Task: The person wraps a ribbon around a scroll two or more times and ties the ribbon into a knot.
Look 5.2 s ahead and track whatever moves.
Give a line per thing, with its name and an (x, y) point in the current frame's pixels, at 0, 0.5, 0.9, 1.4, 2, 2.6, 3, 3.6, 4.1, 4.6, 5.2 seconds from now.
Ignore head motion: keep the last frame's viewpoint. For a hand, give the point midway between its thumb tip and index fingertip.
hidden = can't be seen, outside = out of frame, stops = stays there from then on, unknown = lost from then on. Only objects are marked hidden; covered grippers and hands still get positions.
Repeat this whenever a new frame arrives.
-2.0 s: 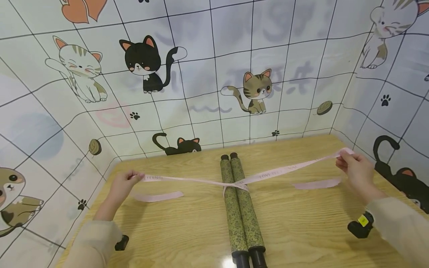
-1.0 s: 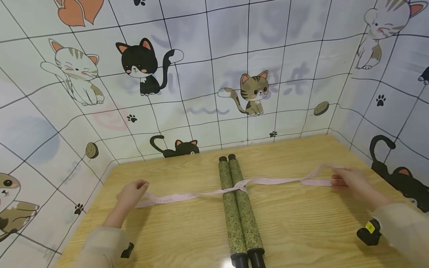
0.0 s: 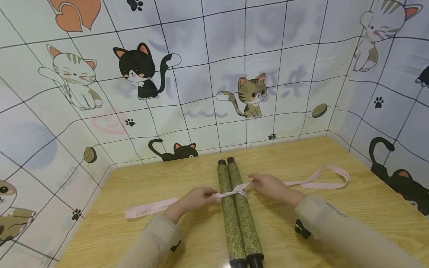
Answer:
left hand: (222, 196) (209, 197) (205, 179) (215, 167) (211, 162) (211, 166) (211, 167) (215, 168) (217, 168) stops
right hand: (253, 181) (256, 185) (256, 186) (257, 184) (284, 188) (322, 172) (333, 148) (259, 127) (217, 148) (220, 165) (217, 164)

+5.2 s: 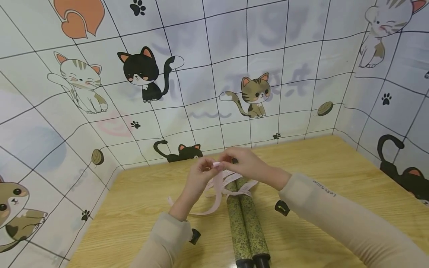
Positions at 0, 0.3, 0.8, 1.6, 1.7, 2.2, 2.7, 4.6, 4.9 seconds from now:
left hand: (222, 168) (219, 173) (211, 198) (153, 177) (149, 178) (187, 188) (238, 202) (213, 177) (213, 177)
right hand: (221, 165) (224, 163) (223, 164) (225, 161) (225, 161) (226, 160) (226, 164) (300, 197) (330, 189)

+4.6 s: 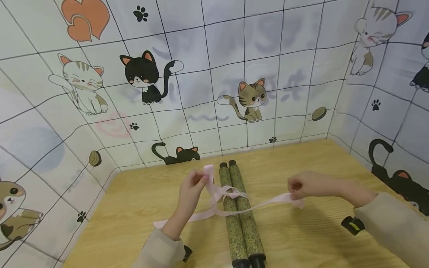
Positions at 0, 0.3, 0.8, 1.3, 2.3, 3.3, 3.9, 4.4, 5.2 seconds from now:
pink ribbon: (233, 194) (233, 195) (231, 194) (231, 195) (230, 195) (231, 195) (237, 196) (242, 196) (242, 201)
left hand: (211, 177) (211, 177) (208, 178) (208, 178) (207, 180) (199, 192) (240, 197) stops
right hand: (295, 197) (323, 189) unknown

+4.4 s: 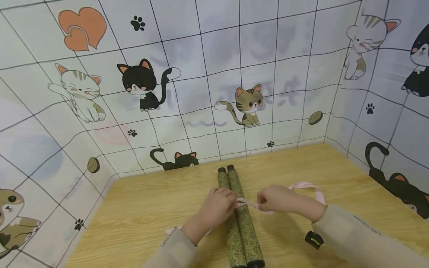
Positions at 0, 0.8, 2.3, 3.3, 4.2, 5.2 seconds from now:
left hand: (239, 205) (238, 204) (236, 198) (241, 192) (238, 194) (239, 199)
right hand: (260, 209) (234, 200) (237, 195) (241, 196) (242, 195) (241, 190)

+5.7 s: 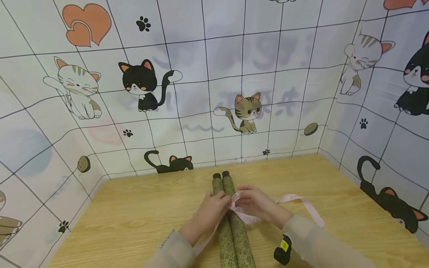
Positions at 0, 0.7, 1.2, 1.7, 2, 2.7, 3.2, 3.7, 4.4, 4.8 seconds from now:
left hand: (233, 206) (232, 206) (232, 205) (232, 205) (232, 204) (231, 204) (219, 203) (200, 209) (191, 204) (188, 208)
right hand: (241, 192) (244, 195) (250, 191) (251, 194) (252, 197) (256, 193) (258, 195) (260, 189) (262, 192) (265, 197)

